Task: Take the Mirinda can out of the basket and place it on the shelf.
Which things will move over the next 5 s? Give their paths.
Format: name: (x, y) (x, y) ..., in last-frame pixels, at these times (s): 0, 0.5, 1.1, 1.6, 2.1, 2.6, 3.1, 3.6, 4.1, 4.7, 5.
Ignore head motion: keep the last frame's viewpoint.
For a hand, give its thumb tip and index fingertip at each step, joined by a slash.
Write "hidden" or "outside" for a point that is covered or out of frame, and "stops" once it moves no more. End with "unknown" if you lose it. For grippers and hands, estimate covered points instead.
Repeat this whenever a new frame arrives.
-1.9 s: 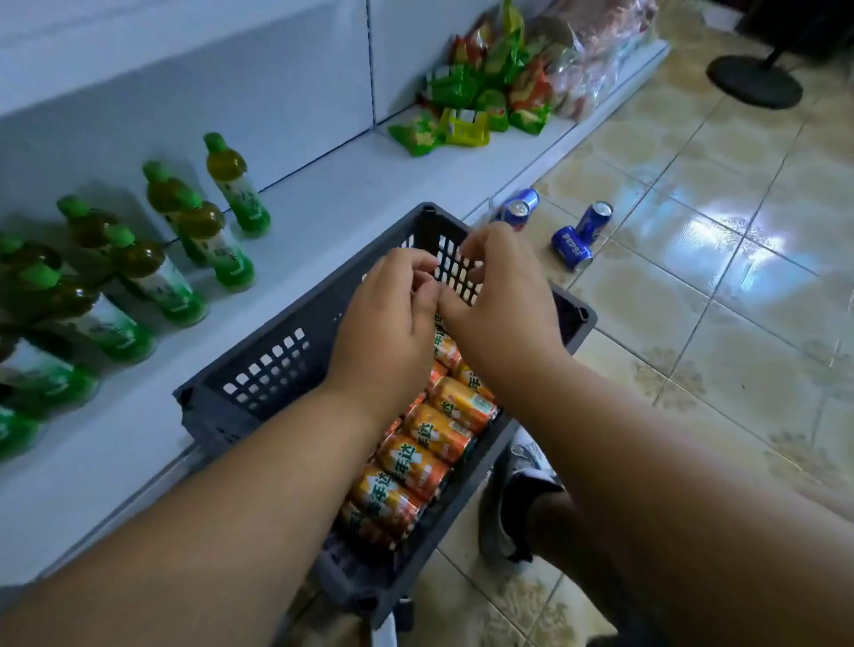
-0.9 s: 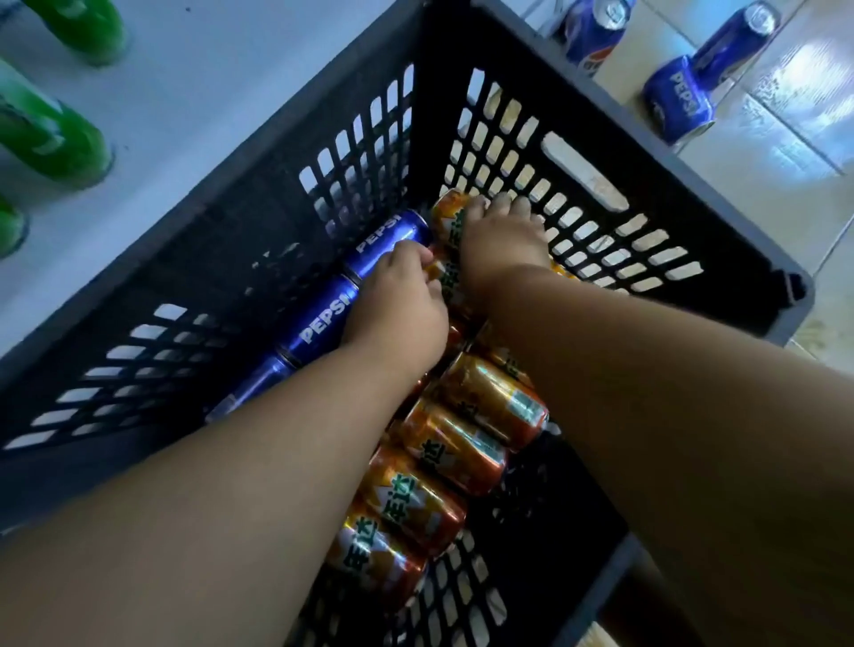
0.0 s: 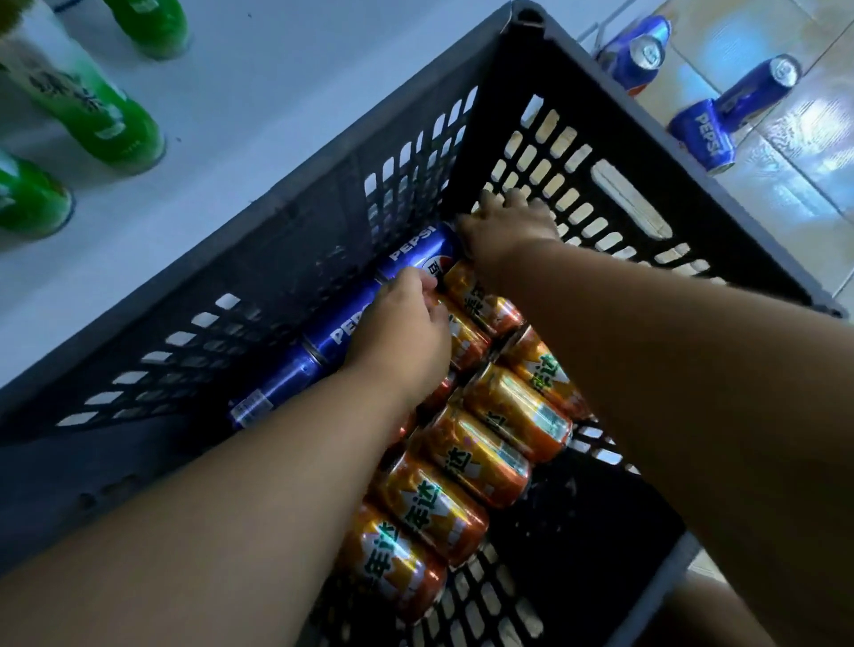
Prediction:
orange Mirinda can: (484, 254) (472, 273) hidden hidden hidden hidden hidden hidden hidden hidden hidden
left hand: (439, 296)/(436, 277) (401, 233)/(409, 252) unknown
right hand: (483, 269)/(460, 207) (448, 233)/(488, 191) unknown

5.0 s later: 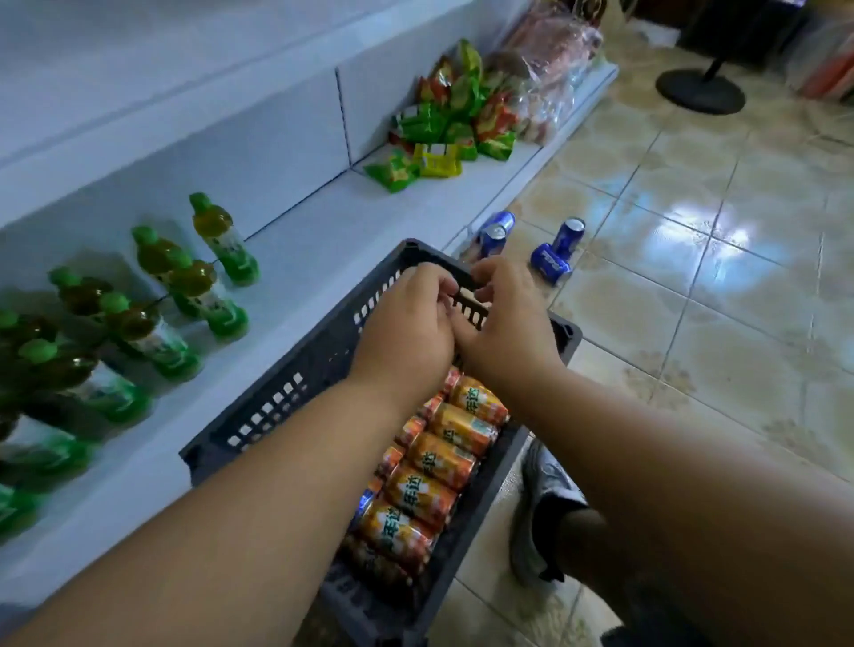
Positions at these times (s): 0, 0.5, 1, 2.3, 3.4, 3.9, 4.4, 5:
left hand: (440, 295)/(453, 284) (461, 357)/(462, 345) (455, 362)/(458, 353) unknown
right hand: (449, 308)/(469, 272) (478, 376)/(464, 349) (481, 365)/(472, 347) outside outside outside outside outside

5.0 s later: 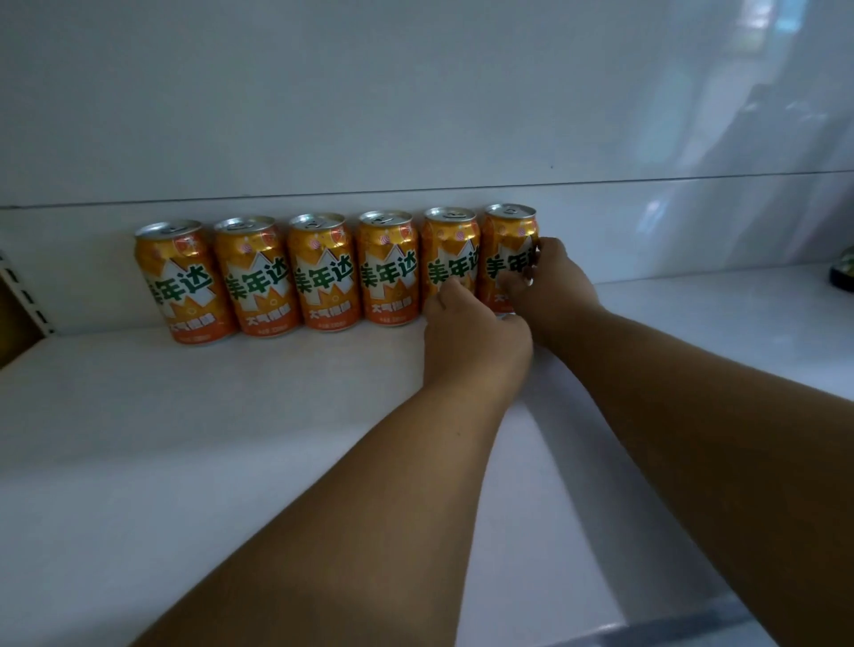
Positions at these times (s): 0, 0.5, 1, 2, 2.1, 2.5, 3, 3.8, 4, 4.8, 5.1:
orange Mirinda can: outside outside outside outside outside outside outside (26, 439) (136, 372) (165, 311) (159, 311)
left hand: (504, 308)/(457, 273) (460, 370)/(412, 282) unknown
right hand: (505, 274)/(529, 252) (478, 354)/(515, 288) unknown

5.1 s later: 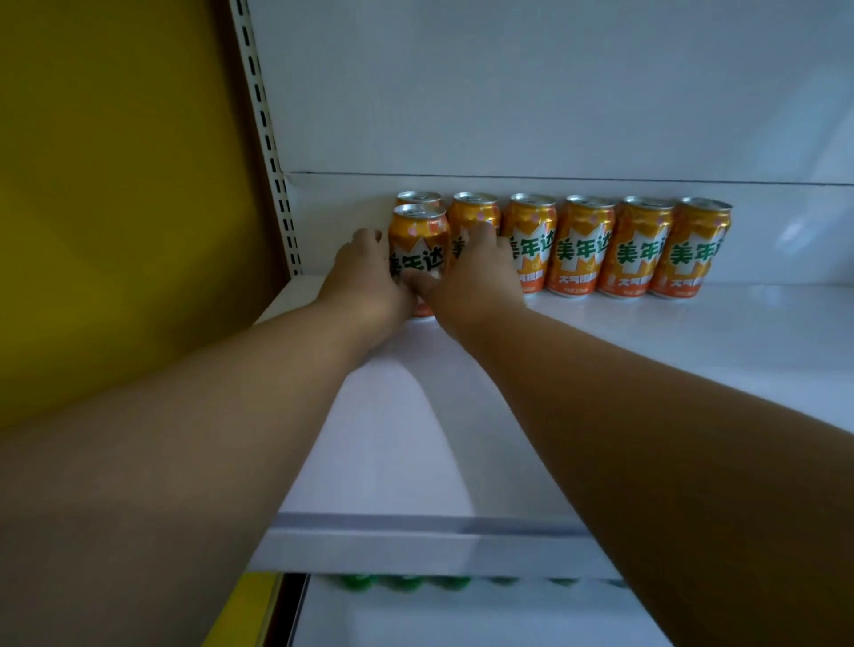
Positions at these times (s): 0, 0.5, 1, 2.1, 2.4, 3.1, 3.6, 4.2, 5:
orange Mirinda can: hidden hidden hidden hidden hidden outside (774, 399) (493, 282) (482, 263)
left hand: (421, 283)/(382, 236) (801, 163)/(722, 84) unknown
right hand: (404, 272)/(461, 233) (786, 227)/outside unknown

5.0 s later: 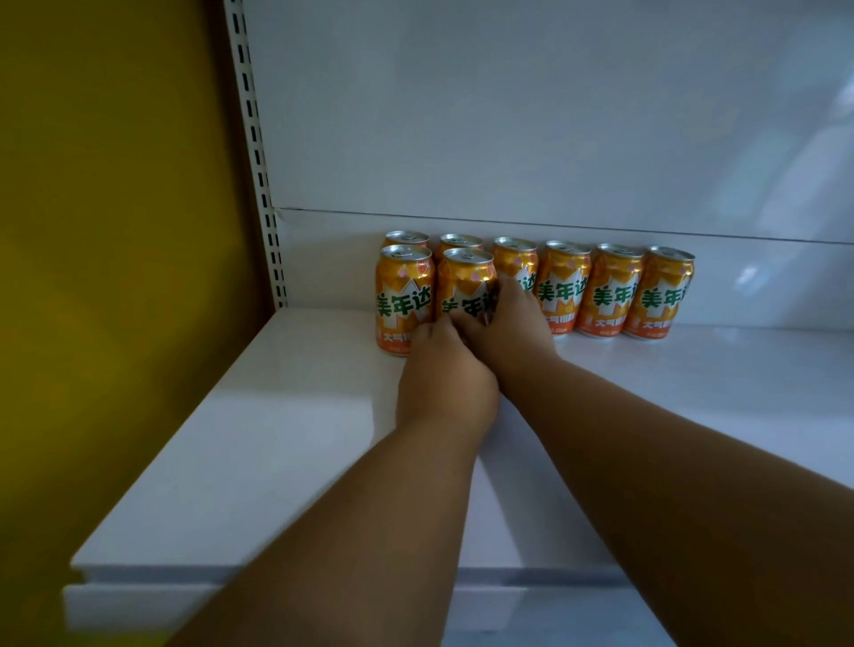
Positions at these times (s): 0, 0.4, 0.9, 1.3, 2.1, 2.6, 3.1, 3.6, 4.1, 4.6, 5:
orange Mirinda can: hidden hidden hidden hidden outside outside hidden hidden (695, 392) (550, 331) (537, 320)
left hand: (463, 347)/(456, 314) (476, 319)/(464, 271) unknown
right hand: (447, 309)/(487, 281) (495, 323)/(550, 268) unknown

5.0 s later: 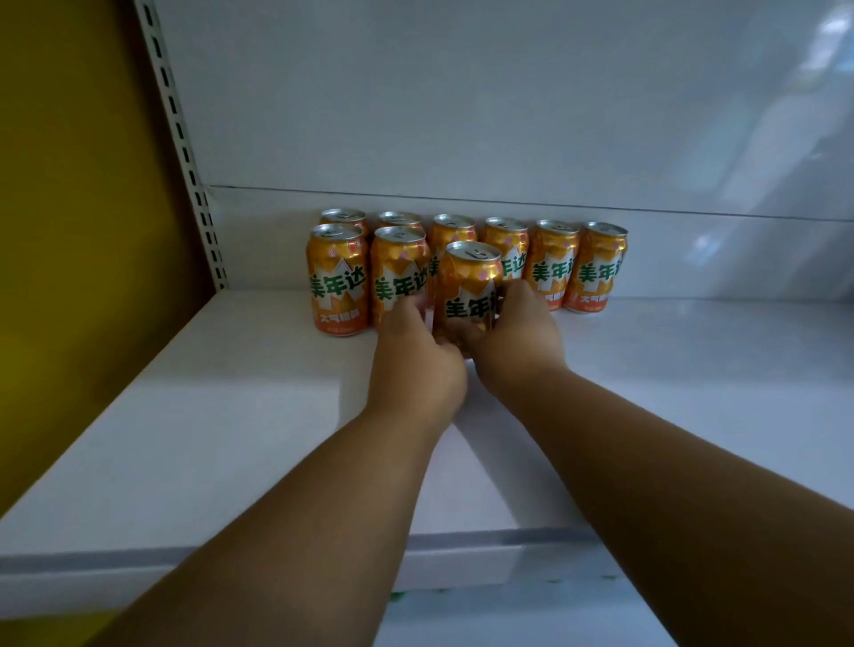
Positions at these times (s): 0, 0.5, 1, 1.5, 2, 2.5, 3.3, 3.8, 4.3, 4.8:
orange Mirinda can: (468, 297) (459, 279) stops
left hand: (445, 333)/(437, 291) (441, 327)/(415, 283) (438, 331)/(421, 284) (652, 322)/(667, 280) unknown
right hand: (445, 320)/(485, 293) (446, 299)/(479, 278) (439, 298)/(489, 276) (733, 360)/(784, 259) unknown

